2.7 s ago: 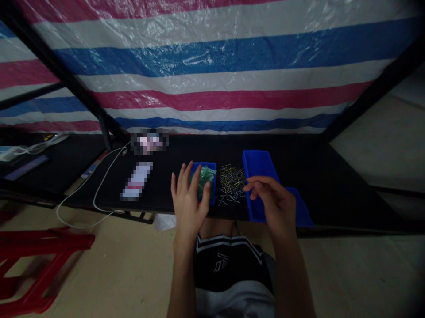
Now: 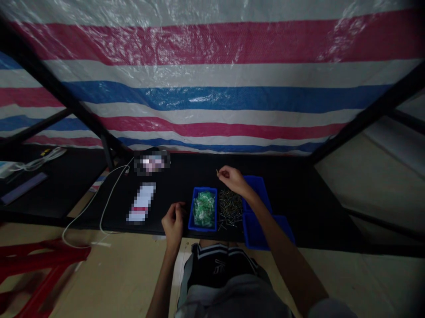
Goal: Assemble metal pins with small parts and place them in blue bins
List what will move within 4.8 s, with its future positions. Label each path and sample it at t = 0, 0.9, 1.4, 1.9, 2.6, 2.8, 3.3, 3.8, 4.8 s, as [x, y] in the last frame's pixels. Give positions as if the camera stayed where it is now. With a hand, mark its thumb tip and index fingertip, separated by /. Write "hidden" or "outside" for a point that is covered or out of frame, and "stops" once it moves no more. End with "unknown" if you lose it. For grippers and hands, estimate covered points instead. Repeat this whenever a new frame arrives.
thin metal pin: [217, 172] [250, 234] [250, 227] [241, 230] hidden hidden hidden hidden hidden
left hand: [180, 204]/[184, 204] [183, 205]/[186, 204] [182, 204]/[184, 204] [239, 238]/[241, 231] [230, 244]/[234, 241] [228, 241]/[231, 237] [220, 236]/[224, 232] [221, 232]/[225, 226] [239, 242]/[243, 235]
right hand: [216, 175]/[218, 179] [253, 235]/[254, 236] [252, 230]/[254, 231] [245, 233]/[245, 233] [263, 231]/[262, 230] [254, 225]/[253, 225] [232, 209]/[230, 208] [234, 207]/[233, 210] [252, 243]/[249, 239]

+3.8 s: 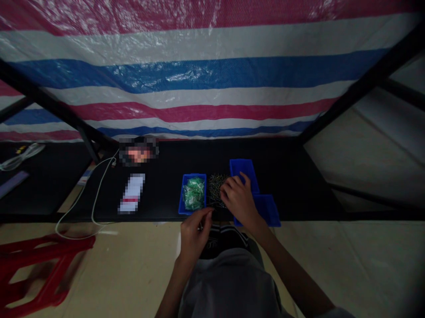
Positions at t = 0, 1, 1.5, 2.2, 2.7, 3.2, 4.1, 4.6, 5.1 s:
thin metal pin: hidden hidden hidden [222, 203] [223, 219] [224, 217] [224, 223] [227, 227] hidden
left hand: [210, 214]/[214, 209] [226, 222]/[230, 216] [202, 218]/[204, 213] [214, 216]/[216, 204] [222, 222]/[227, 220] [223, 218]/[225, 218] [222, 224]/[224, 223] [224, 231]/[227, 228] [199, 219]/[200, 215]
right hand: [223, 191]/[222, 193] [238, 222]/[235, 219] [234, 199]/[231, 196] [226, 200]/[226, 202] [227, 222]/[225, 218] [229, 219]/[226, 217] [227, 224]/[225, 224] [230, 230]/[229, 231] [254, 208]/[255, 206]

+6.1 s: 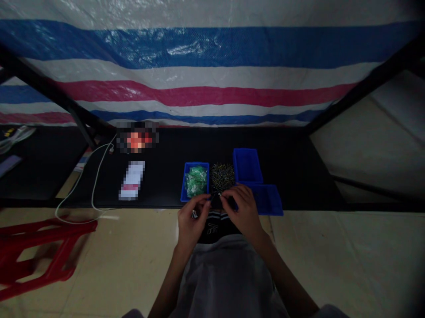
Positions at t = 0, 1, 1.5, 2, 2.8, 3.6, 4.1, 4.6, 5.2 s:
thin metal pin: [219, 194] [231, 203] hidden hidden hidden hidden hidden hidden hidden
thin metal pin: hidden hidden hidden hidden [224, 204] [239, 188] hidden hidden hidden
left hand: [209, 203]/[210, 197] [226, 206]/[227, 203] [191, 200]/[193, 199] [196, 200]/[197, 199] [223, 205]/[226, 203] [219, 205]/[222, 199] [198, 199]/[201, 198] [206, 202]/[209, 198] [219, 206]/[220, 204]
right hand: [222, 196]/[222, 198] [235, 200]/[234, 200] [224, 187]/[225, 187] [215, 196]/[215, 197] [230, 206]/[226, 198] [239, 189]/[239, 190] [219, 198]/[217, 197] [219, 198]/[218, 199] [224, 207]/[222, 205]

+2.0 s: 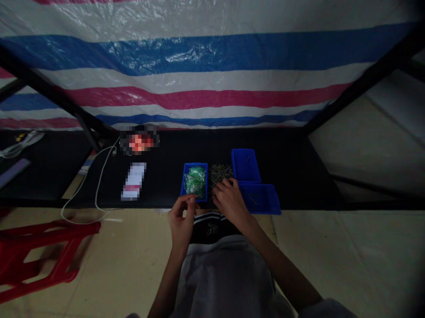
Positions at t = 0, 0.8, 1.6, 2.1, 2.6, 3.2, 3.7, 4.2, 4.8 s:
thin metal pin: hidden [221, 203] [236, 187] hidden hidden hidden hidden hidden hidden
thin metal pin: hidden hidden hidden hidden hidden [218, 203] [225, 202] [248, 158] hidden
left hand: [194, 199]/[196, 199] [221, 204]/[223, 202] [217, 203]/[219, 198] [197, 199]/[199, 198] [204, 202]/[207, 197] [217, 205]/[218, 203] [223, 203]/[223, 202] [211, 205]/[215, 201] [206, 203]/[209, 199]
right hand: [213, 196]/[214, 196] [227, 204]/[222, 197] [236, 188]/[236, 189] [217, 198]/[215, 197] [217, 197]/[216, 198] [221, 205]/[219, 203] [227, 204]/[226, 203] [249, 160]/[249, 157] [219, 194]/[217, 194]

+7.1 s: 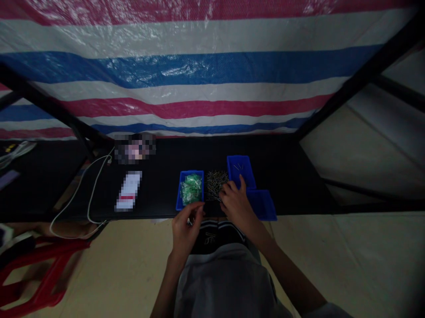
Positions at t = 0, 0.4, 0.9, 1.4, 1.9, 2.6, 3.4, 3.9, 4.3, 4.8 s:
thin metal pin: hidden hidden hidden hidden hidden hidden [216, 213] [243, 169] hidden hidden
left hand: [202, 208]/[203, 204] [202, 209]/[205, 206] [214, 212]/[218, 210] [216, 213]/[219, 208] [206, 212]/[210, 208] [210, 213]/[213, 205] [216, 214]/[218, 210] [200, 208]/[202, 205] [192, 208]/[193, 206] [195, 209]/[196, 207]
right hand: [221, 201]/[220, 199] [218, 198]/[216, 200] [214, 212]/[213, 210] [222, 212]/[218, 210] [232, 186]/[231, 185] [219, 206]/[216, 210] [219, 214]/[216, 212] [245, 174]/[244, 172] [214, 199]/[213, 200] [213, 200]/[212, 203]

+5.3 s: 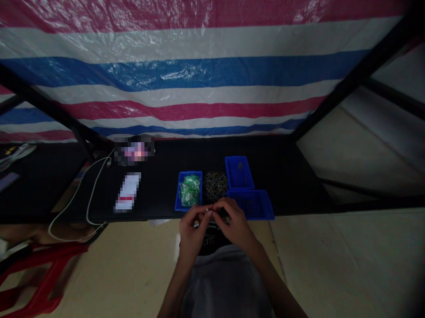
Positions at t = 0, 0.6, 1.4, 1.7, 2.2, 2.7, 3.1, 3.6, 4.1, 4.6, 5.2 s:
thin metal pin: hidden hidden hidden hidden hidden [215, 210] [214, 213] [235, 180] hidden hidden hidden
left hand: [211, 212]/[211, 207] [215, 215]/[215, 214] [192, 207]/[195, 205] [191, 205]/[193, 204] [194, 207]/[196, 204] [213, 213]/[216, 212] [213, 213]/[216, 211] [208, 209]/[211, 206] [201, 208]/[204, 207] [201, 209]/[204, 208] [212, 213]/[211, 211]
right hand: [214, 211]/[214, 212] [218, 212]/[213, 210] [229, 184]/[228, 184] [211, 200]/[209, 198] [212, 196]/[211, 197] [216, 212]/[214, 211] [217, 213]/[213, 213] [236, 182]/[235, 181] [219, 188]/[218, 188] [212, 191]/[212, 192] [216, 212]/[214, 212]

